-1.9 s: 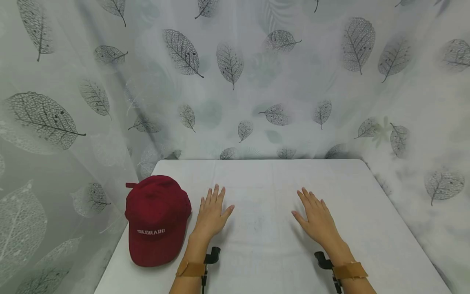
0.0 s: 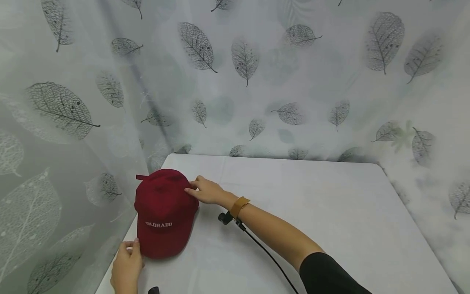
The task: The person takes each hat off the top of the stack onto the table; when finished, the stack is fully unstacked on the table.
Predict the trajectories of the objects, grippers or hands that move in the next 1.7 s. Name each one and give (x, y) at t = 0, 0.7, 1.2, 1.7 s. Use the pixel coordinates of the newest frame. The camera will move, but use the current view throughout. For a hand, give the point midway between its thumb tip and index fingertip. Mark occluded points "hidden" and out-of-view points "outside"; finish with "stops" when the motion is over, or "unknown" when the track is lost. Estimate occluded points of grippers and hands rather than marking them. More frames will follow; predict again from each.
left hand: (136, 242) (135, 242) (136, 237) (141, 231)

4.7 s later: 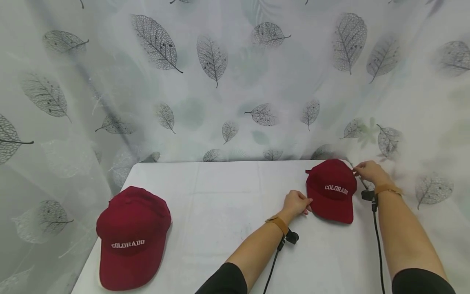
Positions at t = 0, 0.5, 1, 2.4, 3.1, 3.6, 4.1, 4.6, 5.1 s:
red Colorado cap: (332, 189) (321, 204) stops
red Colorado cap: (133, 238) (133, 238) (133, 238) (131, 235) (132, 235) (131, 230) (137, 217) (181, 194) (242, 179)
left hand: (313, 202) (310, 204) (245, 183) (99, 266) (101, 262) (101, 258) (111, 243) (158, 215) (222, 196)
right hand: (358, 169) (353, 162) (294, 145) (155, 202) (155, 201) (154, 194) (170, 172) (208, 155) (263, 150)

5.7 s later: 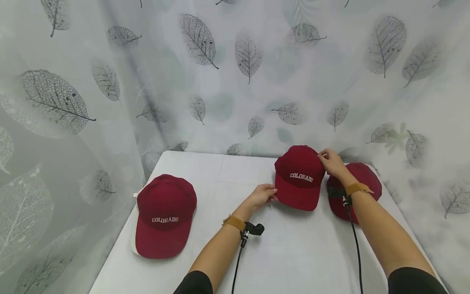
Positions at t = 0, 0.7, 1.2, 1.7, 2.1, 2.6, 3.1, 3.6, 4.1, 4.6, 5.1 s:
red Colorado cap: (165, 216) (165, 216) (165, 216) (165, 216) (165, 216) (165, 216) (163, 214) (165, 210) (164, 205) (186, 183) (229, 167)
left hand: (280, 190) (283, 195) (280, 197) (264, 190) (159, 201) (133, 235) (136, 238) (138, 237) (141, 230) (165, 208) (210, 189)
right hand: (321, 155) (320, 161) (319, 166) (301, 147) (240, 154) (196, 182) (189, 191) (189, 187) (190, 179) (211, 159) (250, 147)

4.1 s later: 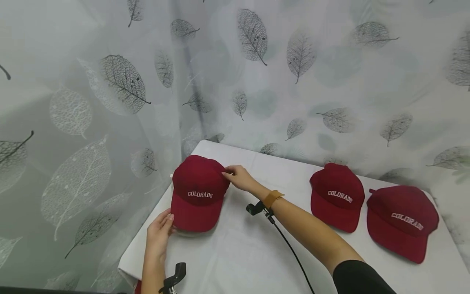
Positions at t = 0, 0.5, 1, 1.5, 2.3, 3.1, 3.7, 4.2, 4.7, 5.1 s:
red Colorado cap: (199, 193) (223, 176) (267, 167) (285, 175) (285, 180) (286, 180) (277, 178) stops
left hand: (175, 211) (199, 196) (243, 185) (262, 189) (264, 191) (266, 191) (227, 186) (163, 210) (165, 220) (168, 218)
right hand: (224, 172) (247, 156) (288, 149) (308, 158) (310, 167) (310, 166) (274, 147) (225, 161) (218, 173) (218, 173)

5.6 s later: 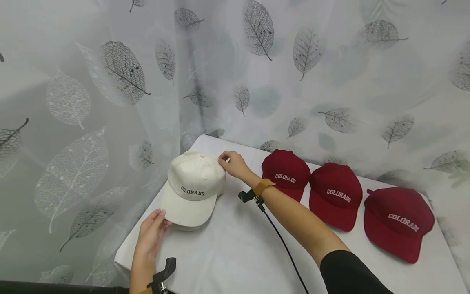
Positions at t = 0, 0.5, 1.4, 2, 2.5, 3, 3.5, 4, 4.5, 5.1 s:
white Colorado cap: (193, 189) (218, 162) (246, 157) (242, 163) stops
left hand: (168, 209) (192, 181) (227, 175) (220, 176) (224, 179) (226, 180) (194, 184) (156, 211) (158, 211) (160, 206)
right hand: (221, 160) (240, 139) (264, 133) (263, 143) (263, 147) (264, 145) (223, 144) (208, 164) stops

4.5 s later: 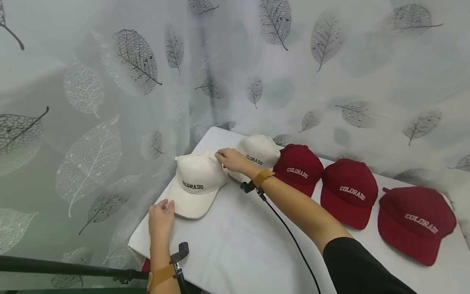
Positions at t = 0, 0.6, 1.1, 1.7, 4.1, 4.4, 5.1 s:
white Colorado cap: (197, 185) (198, 186) (200, 185) (235, 174) outside outside outside
left hand: (170, 201) (171, 197) (171, 197) (204, 183) outside (381, 292) (246, 192)
right hand: (217, 156) (216, 160) (217, 158) (258, 140) outside unknown

